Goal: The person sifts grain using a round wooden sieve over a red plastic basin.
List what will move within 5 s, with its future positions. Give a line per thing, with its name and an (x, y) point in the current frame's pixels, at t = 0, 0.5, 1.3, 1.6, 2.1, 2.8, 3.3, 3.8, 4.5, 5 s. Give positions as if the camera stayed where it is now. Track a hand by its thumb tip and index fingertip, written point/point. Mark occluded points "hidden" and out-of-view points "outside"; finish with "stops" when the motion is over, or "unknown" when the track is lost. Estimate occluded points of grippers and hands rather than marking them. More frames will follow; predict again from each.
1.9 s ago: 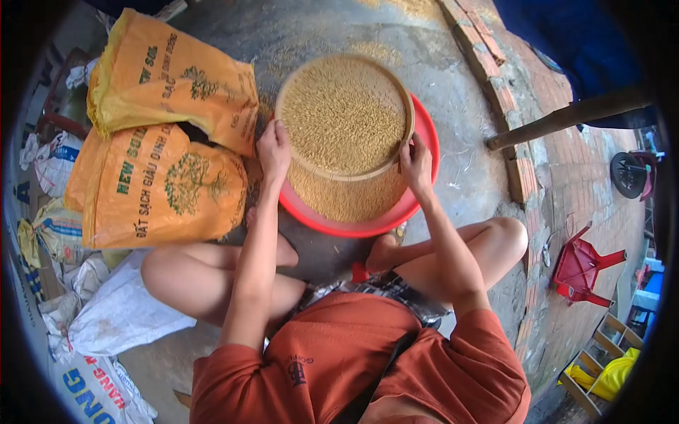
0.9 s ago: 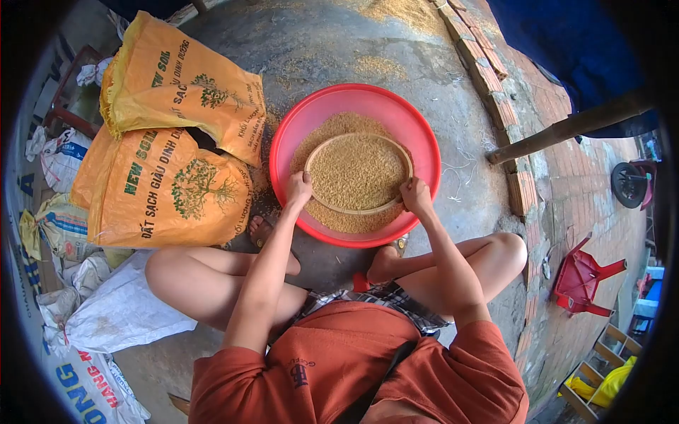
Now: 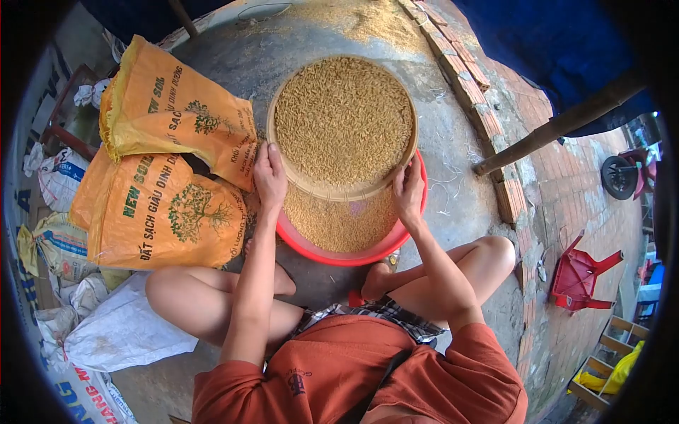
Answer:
round wooden sieve: (342, 127) (340, 153) (340, 124) (342, 177) (337, 169) (340, 163) (342, 128) (342, 165) (338, 167) (339, 132)
left hand: (272, 147)/(278, 147) (281, 161)/(284, 163) (275, 147)/(281, 149) (291, 178)/(290, 184) (283, 174)/(283, 177) (287, 166)/(288, 170) (277, 143)/(282, 146) (288, 168)/(289, 174) (292, 169)/(290, 169) (274, 149)/(279, 149)
right hand: (403, 166)/(411, 149) (392, 180)/(398, 170) (405, 161)/(409, 145) (391, 186)/(394, 182) (385, 183)/(389, 175) (391, 179)/(395, 172) (403, 166)/(410, 150) (392, 185)/(395, 184) (385, 187)/(387, 188) (398, 170)/(403, 156)

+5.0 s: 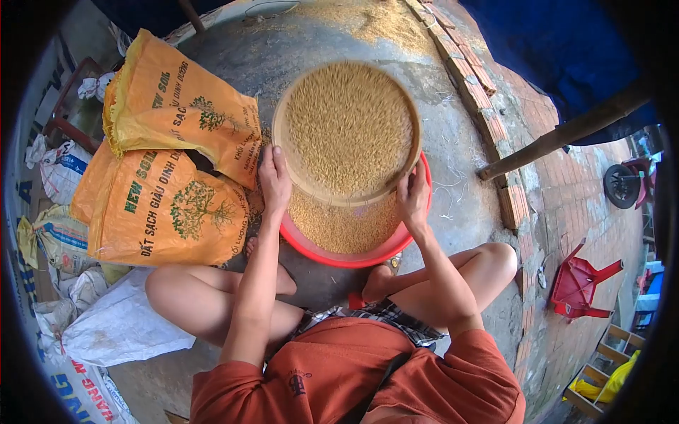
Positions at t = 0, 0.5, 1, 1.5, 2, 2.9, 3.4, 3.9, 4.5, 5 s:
round wooden sieve: (346, 134) (343, 159) (345, 180) (344, 148) (349, 124) (345, 158) (347, 171) (339, 175) (350, 130) (349, 152)
left hand: (280, 149)/(285, 148) (286, 165)/(287, 164) (293, 180)/(293, 184) (285, 156)/(287, 158) (277, 143)/(283, 145) (288, 162)/(291, 167) (294, 174)/(295, 181) (289, 174)/(293, 182) (282, 147)/(286, 149) (290, 158)/(291, 161)
right hand: (403, 173)/(410, 159) (394, 180)/(399, 175) (390, 193)/(396, 191) (396, 172)/(400, 166) (411, 165)/(419, 151) (399, 179)/(401, 170) (394, 188)/(399, 190) (388, 188)/(387, 192) (407, 172)/(416, 159) (401, 181)/(407, 172)

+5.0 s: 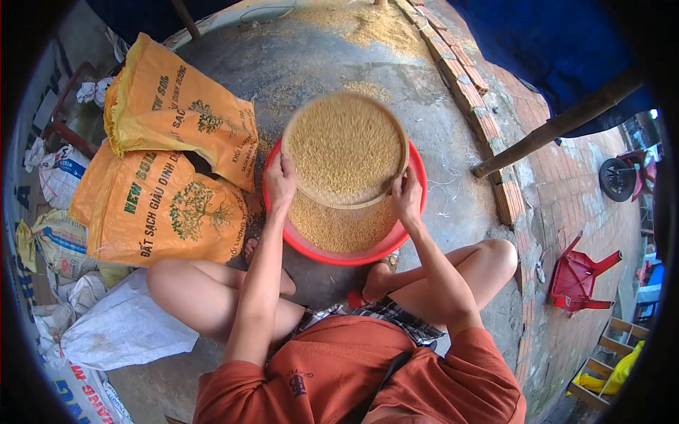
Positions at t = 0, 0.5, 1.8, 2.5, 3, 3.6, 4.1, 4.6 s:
round wooden sieve: (345, 151) (337, 172) (328, 133) (338, 121) (336, 135) (340, 152) (339, 178) (344, 193)
left hand: (287, 157)/(288, 160) (282, 173)/(283, 178) (264, 153)/(267, 152) (268, 139)/(273, 138) (273, 149)/(278, 150) (288, 161)/(288, 164) (289, 179)/(288, 184) (296, 190)/(293, 194)
right hand: (396, 177)/(402, 169) (384, 186)/(388, 187) (387, 165)/(392, 156) (401, 157)/(405, 144) (394, 167)/(393, 159) (394, 175)/(394, 169) (385, 187)/(387, 190) (386, 205)/(388, 212)

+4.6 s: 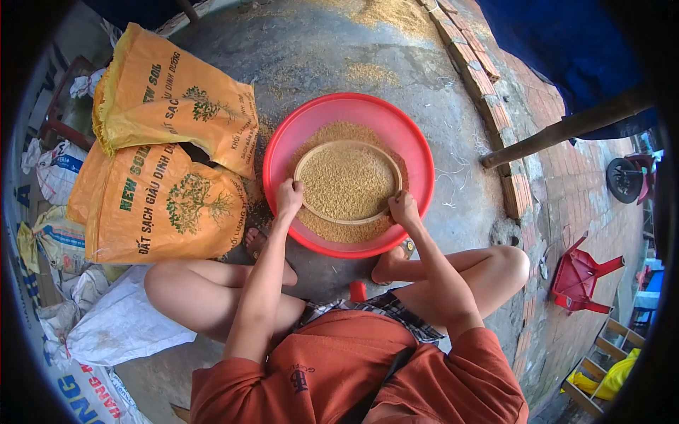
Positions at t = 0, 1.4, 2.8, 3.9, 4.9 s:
round wooden sieve: (348, 182) (347, 140) (360, 137) stops
left hand: (298, 179)/(295, 183) (287, 149)/(290, 152) (197, 87)/(194, 64) (239, 270)/(261, 272) (297, 128)/(283, 122)
right hand: (392, 197)/(394, 203) (406, 166)/(407, 161) (410, 163)/(415, 157) stops

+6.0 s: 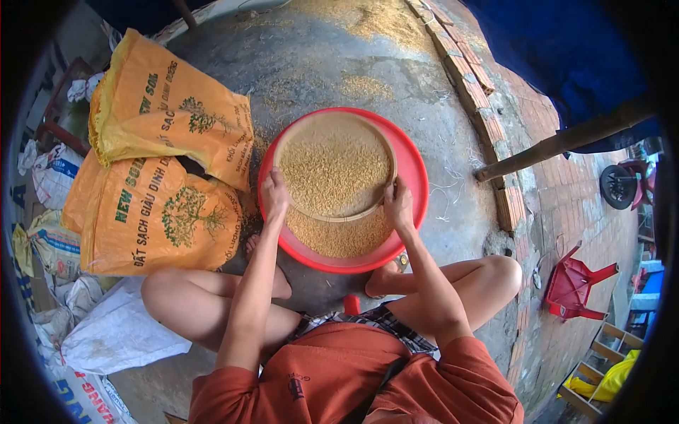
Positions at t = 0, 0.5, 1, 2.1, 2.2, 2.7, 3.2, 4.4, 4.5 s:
round wooden sieve: (334, 166) (337, 175) (340, 173) (342, 186) (339, 185) (338, 180) (338, 152) (338, 137) (339, 142)
left hand: (275, 167)/(278, 174) (278, 173)/(281, 181) (282, 175)/(286, 185) (289, 185)/(291, 192) (284, 185)/(288, 192) (280, 181)/(284, 188) (269, 163)/(277, 170) (260, 160)/(270, 160) (268, 160)/(277, 160)
right hand: (391, 184)/(393, 178) (389, 190)/(389, 188) (397, 188)/(402, 179) (392, 200)/(394, 203) (390, 196)/(394, 195) (391, 195)/(394, 192) (397, 181)/(401, 170) (408, 174)/(408, 162) (402, 175)/(403, 164)

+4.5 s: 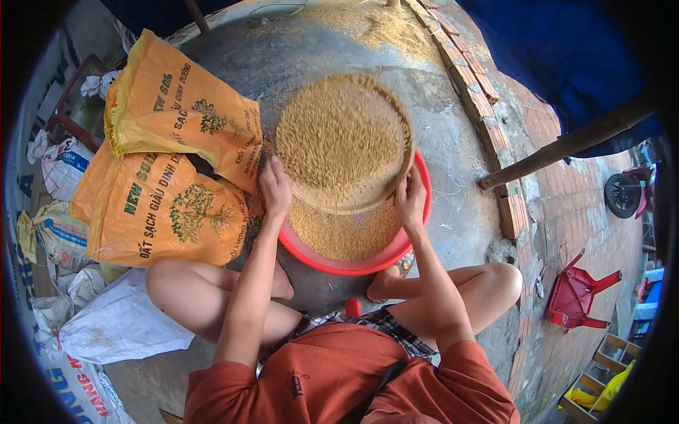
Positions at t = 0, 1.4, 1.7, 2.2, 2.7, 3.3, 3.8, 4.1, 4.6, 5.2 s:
round wooden sieve: (344, 145) (341, 180) (344, 176) (343, 192) (332, 180) (341, 181) (334, 165) (356, 158) (359, 165) (372, 138)
left hand: (275, 160)/(284, 161) (284, 180)/(288, 187) (288, 181)/(293, 191) (291, 192)/(293, 199) (277, 189)/(284, 196) (285, 183)/(289, 188) (272, 144)/(274, 153) (177, 74)/(166, 62) (134, 99)/(117, 94) (207, 81)/(201, 63)
right hand: (404, 178)/(405, 167) (394, 193)/(396, 188) (396, 197)/(398, 198) (386, 219)/(390, 222) (381, 206)/(387, 200) (388, 205)/(394, 204) (378, 199)/(371, 205) (394, 191)/(391, 195) (395, 193)/(389, 196) (412, 169)/(407, 174)

